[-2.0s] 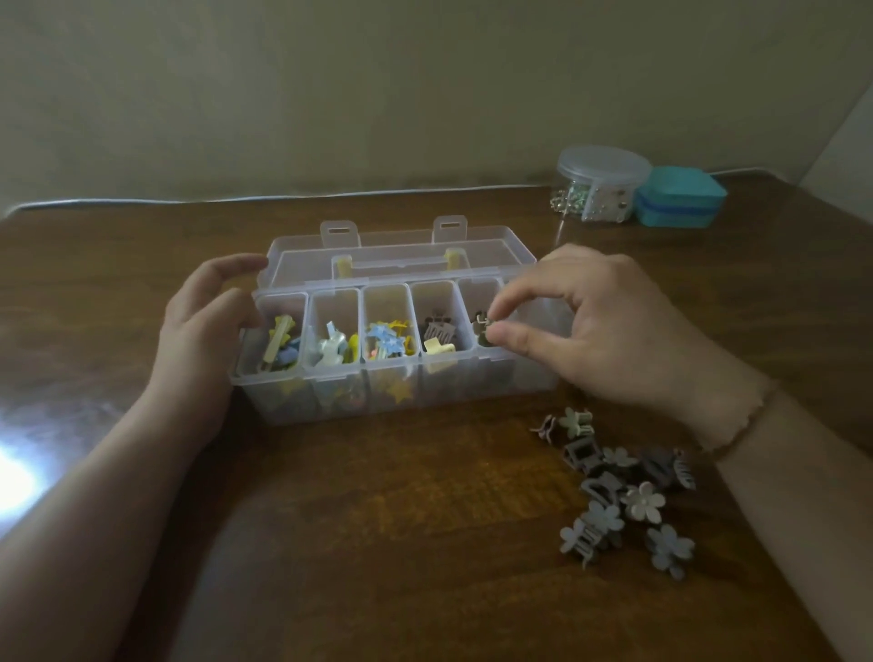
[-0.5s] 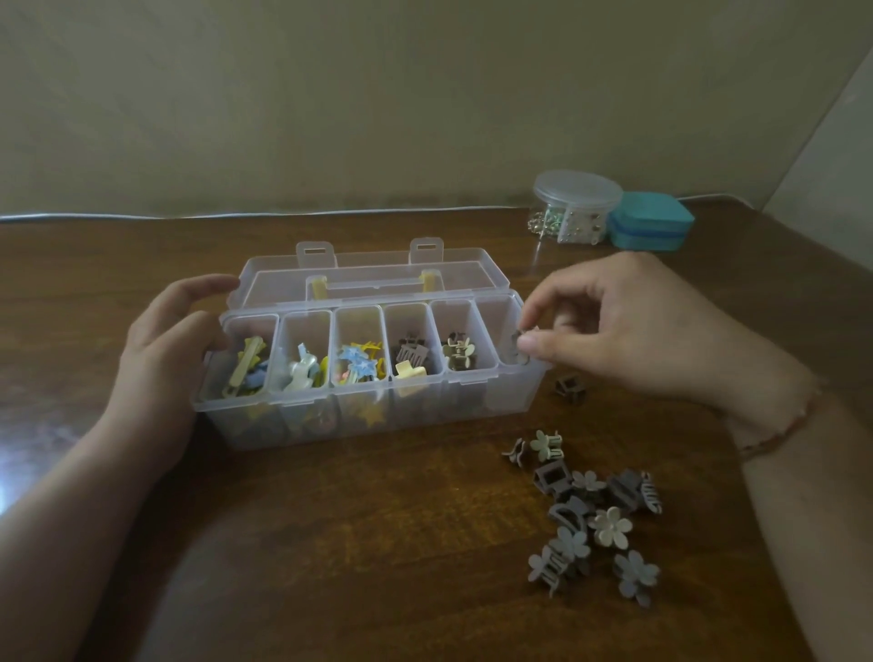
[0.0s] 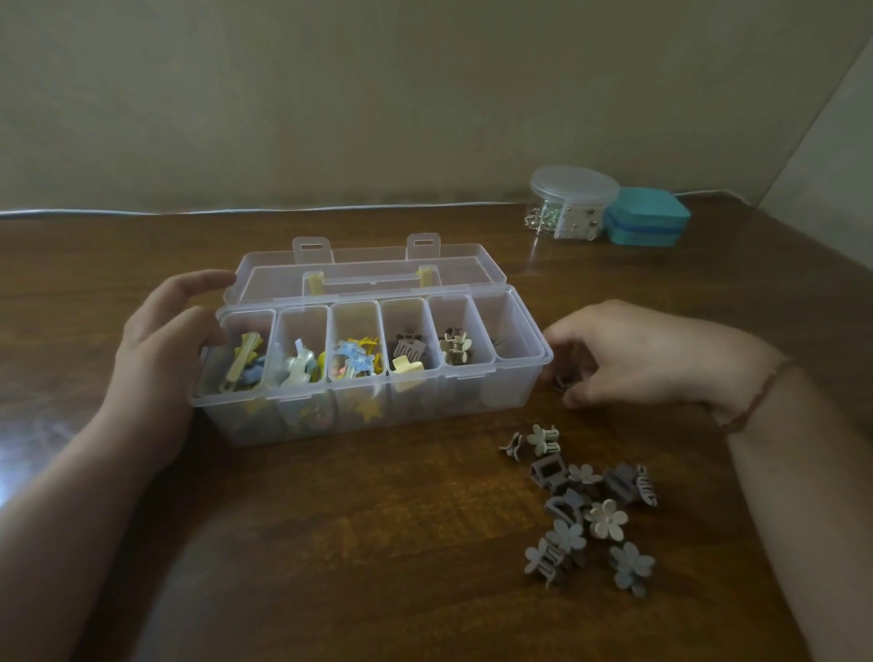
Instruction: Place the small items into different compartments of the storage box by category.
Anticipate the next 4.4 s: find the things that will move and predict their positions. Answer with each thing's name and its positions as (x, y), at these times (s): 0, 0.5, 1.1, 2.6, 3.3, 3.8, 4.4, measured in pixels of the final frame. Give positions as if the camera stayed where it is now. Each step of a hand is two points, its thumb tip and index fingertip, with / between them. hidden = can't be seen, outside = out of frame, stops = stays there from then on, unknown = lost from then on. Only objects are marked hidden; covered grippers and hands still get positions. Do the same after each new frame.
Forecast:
small dark brown claw clip: (566, 381) (506, 330) hidden hidden hidden hidden hidden
grey square claw clip: (548, 471) (548, 471) (548, 471) (548, 471) (524, 317) hidden hidden
small beige flower clip: (584, 476) (584, 476) (584, 476) (584, 476) (584, 476) (584, 476) (546, 398)
left hand: (211, 335)/(241, 281) (231, 334)/(249, 312) (212, 335)/(244, 271) (219, 337)/(247, 276) (215, 338)/(247, 277) (217, 336)/(250, 291) (218, 338)/(247, 274)
right hand: (553, 400)/(525, 376) (495, 340)/(489, 317) (469, 436)/(448, 425) (527, 402)/(526, 397) (508, 332)/(520, 315) (572, 515)/(527, 480) (560, 413)/(542, 367)

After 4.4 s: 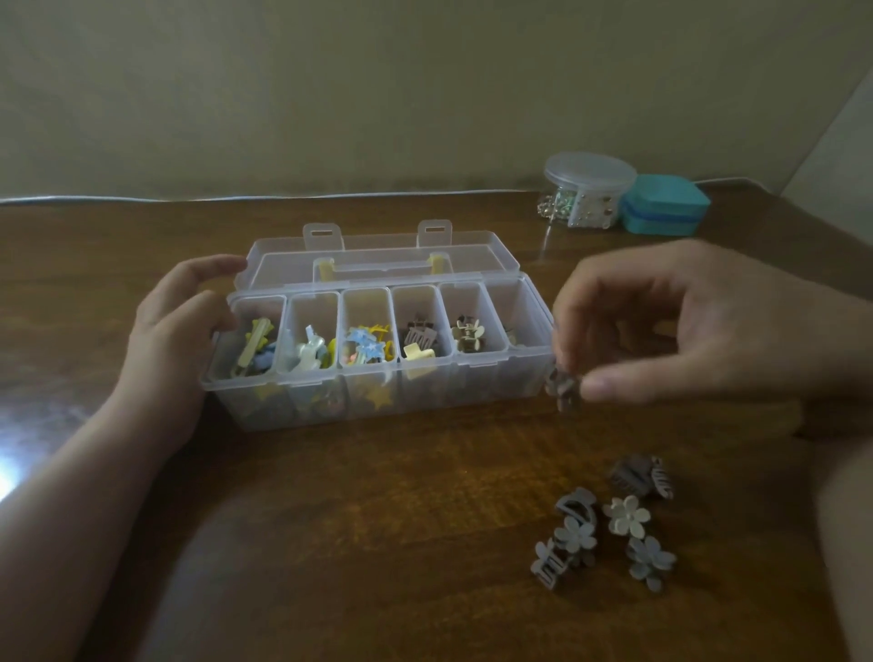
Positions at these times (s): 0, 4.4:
small beige flower clip: (563, 386) (487, 351)
grey half-moon claw clip: (576, 504) (573, 437)
left hand: (228, 323)/(257, 260) (244, 324)/(281, 270)
right hand: (577, 401)/(560, 354) (585, 441)/(558, 419)

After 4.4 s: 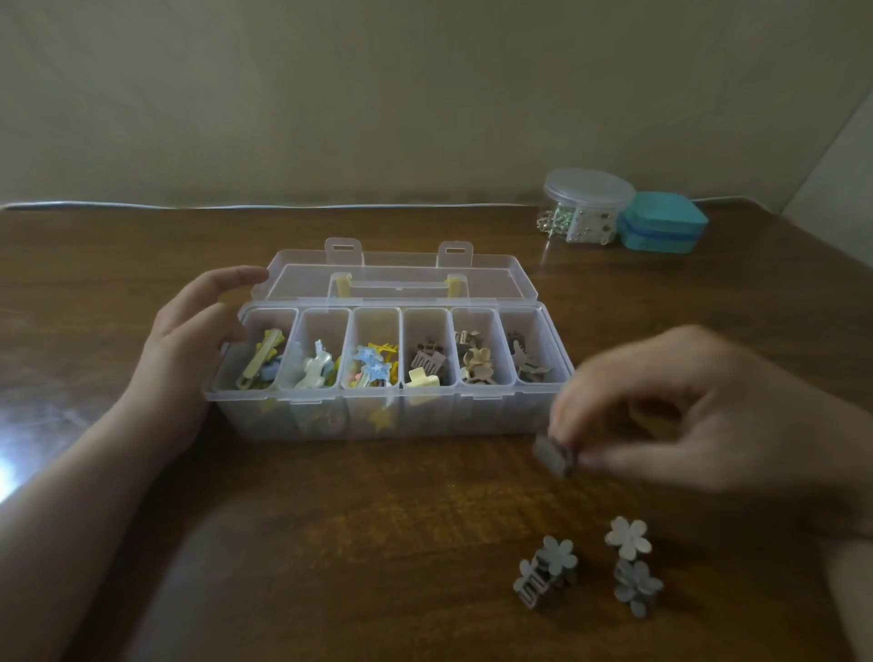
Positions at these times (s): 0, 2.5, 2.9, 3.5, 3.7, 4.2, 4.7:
grey flower clip: (557, 556) (557, 556) (557, 556) (531, 365) (531, 365) hidden hidden
right hand: (568, 458)/(541, 436) (554, 342)/(534, 337) (557, 566)/(503, 538) (563, 346)/(550, 333) (547, 362)/(531, 357) (552, 346)/(512, 338) (552, 550)/(502, 488)

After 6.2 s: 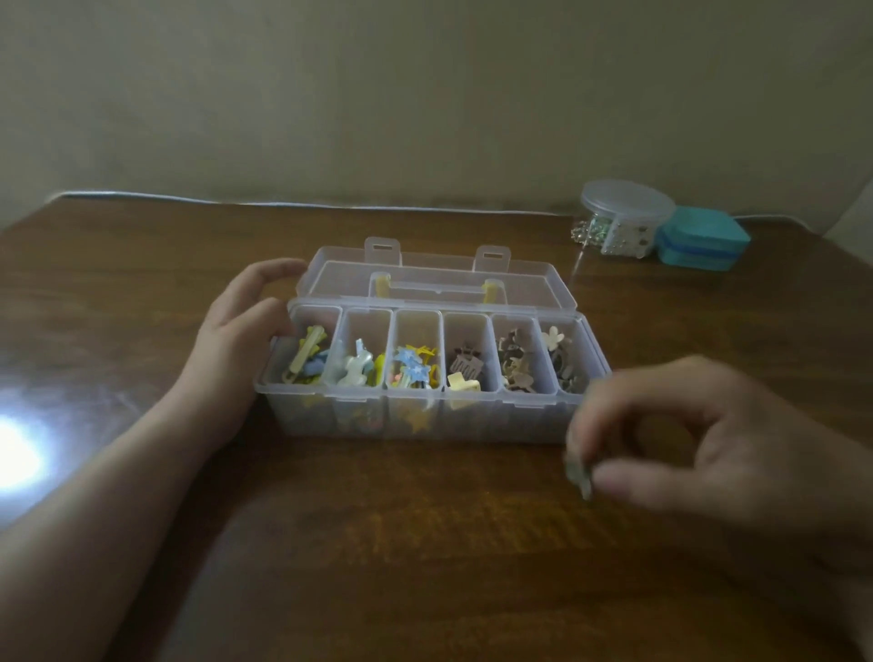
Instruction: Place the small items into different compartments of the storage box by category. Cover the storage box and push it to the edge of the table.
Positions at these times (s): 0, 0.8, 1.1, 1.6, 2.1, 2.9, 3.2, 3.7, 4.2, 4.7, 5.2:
clear storage box with yellow handle: (434, 377) (440, 374) (439, 372) (444, 376) (443, 352) (434, 238) (432, 202) (426, 192) stops
round clear jar with lid: (623, 218) (623, 218) (623, 218) (623, 218) (623, 218) (623, 218) (623, 218) (591, 226) (535, 131) (370, 141) (379, 137)
left hand: (285, 329)/(315, 266) (292, 278)/(278, 235) (225, 234)/(282, 267) (359, 414)/(342, 338) (364, 394)/(356, 318) (445, 241)/(411, 207) (445, 197)/(424, 166) (425, 210)/(380, 135) (369, 229)/(336, 175) (372, 229)/(336, 173) (375, 227)/(342, 186)
right hand: (587, 475)/(568, 459) (616, 241)/(563, 254) (672, 220)/(594, 314) (541, 433)/(540, 367) (529, 398)/(526, 343) (507, 240)/(511, 205) (504, 223)/(510, 172) (558, 226)/(605, 209) (499, 143)/(544, 108) (338, 156)/(383, 113) (667, 248)/(729, 220)

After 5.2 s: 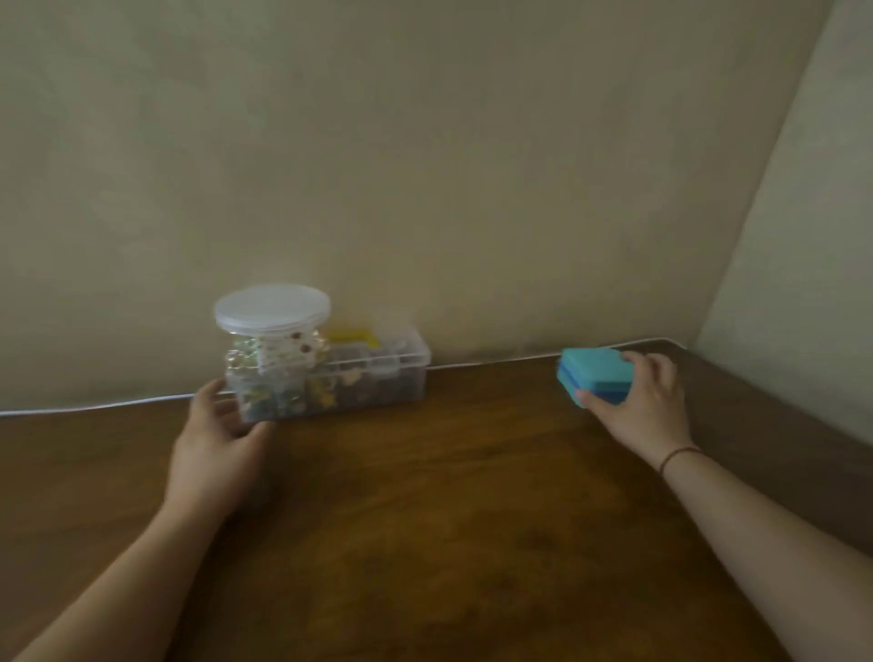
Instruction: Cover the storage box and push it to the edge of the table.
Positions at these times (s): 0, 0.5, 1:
teal square box: (600, 377) (570, 363) (370, 328)
right hand: (577, 393)/(620, 359) (545, 372)/(593, 350) (351, 342)/(392, 307)

